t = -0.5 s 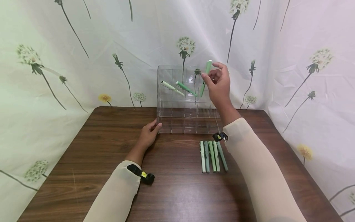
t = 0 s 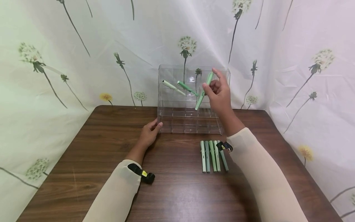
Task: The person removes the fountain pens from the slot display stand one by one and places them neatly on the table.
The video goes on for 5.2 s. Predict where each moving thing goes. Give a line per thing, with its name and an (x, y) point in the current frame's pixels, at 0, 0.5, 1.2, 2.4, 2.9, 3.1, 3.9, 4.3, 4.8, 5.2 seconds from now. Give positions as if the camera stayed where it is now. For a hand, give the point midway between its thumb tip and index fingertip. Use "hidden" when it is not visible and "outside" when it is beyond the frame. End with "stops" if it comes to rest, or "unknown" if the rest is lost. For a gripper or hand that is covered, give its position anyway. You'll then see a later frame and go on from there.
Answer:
light green fountain pen: (204, 91) (201, 107) (200, 129) (199, 150) (199, 150) (199, 151) (199, 152) stops
right hand: (200, 76) (195, 93) (192, 115) (190, 138) (191, 138) (190, 139) (190, 141) stops

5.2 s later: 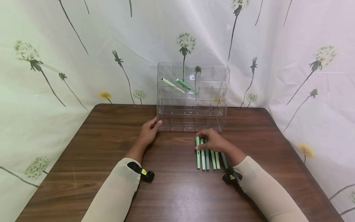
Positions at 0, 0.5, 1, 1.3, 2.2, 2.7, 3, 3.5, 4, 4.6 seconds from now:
right hand: (188, 141) (189, 144) (189, 144) (188, 144) (189, 141) (191, 136) (192, 131) (190, 115) (187, 100) (183, 88)

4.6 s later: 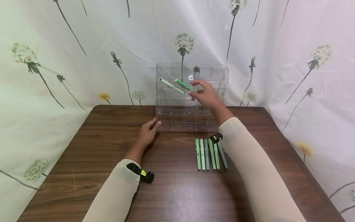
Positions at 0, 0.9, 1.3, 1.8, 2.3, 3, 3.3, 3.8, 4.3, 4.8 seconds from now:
bright green fountain pen: (185, 86) (186, 87) (185, 86) (187, 84) (190, 78) (196, 70) (196, 76) (195, 92) (195, 102) (195, 117)
right hand: (182, 88) (176, 86) (175, 86) (177, 84) (180, 77) (187, 69) (189, 72) (192, 77) (191, 89) (190, 103)

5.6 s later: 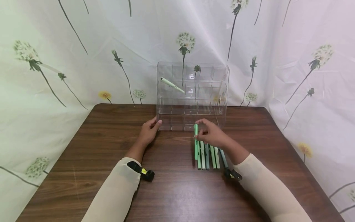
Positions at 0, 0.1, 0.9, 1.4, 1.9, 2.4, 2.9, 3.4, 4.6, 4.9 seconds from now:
bright green fountain pen: (196, 142) (195, 144) (193, 153) stops
right hand: (187, 130) (187, 132) (184, 141) (185, 141) (185, 141) (185, 141) (185, 142) (184, 142) (186, 132) (186, 125)

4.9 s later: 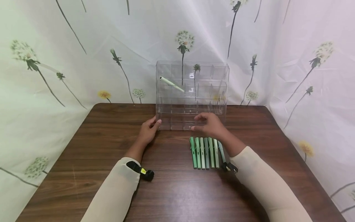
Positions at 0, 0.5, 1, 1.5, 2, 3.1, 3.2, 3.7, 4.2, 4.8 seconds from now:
pale mint-white fountain pen: (172, 84) (172, 84) (172, 84) (172, 84) (172, 84) (172, 84) (172, 84) (172, 83) (175, 75) (184, 68)
right hand: (186, 124) (184, 110) (181, 97) (173, 90) (164, 82) (162, 84) (162, 84) (163, 82) (166, 74) (175, 64)

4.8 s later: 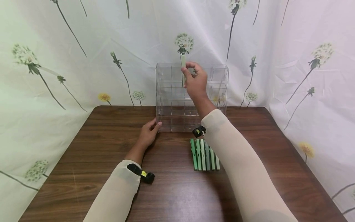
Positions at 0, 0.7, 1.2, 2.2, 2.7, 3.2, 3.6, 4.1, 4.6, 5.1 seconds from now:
pale mint-white fountain pen: (184, 70) (184, 87) (183, 103) (186, 130) (189, 142) (188, 149) (188, 151) (188, 152) stops
right hand: (175, 67) (180, 75) (177, 88) (178, 119) (180, 132) (180, 139) (180, 141) (180, 142) stops

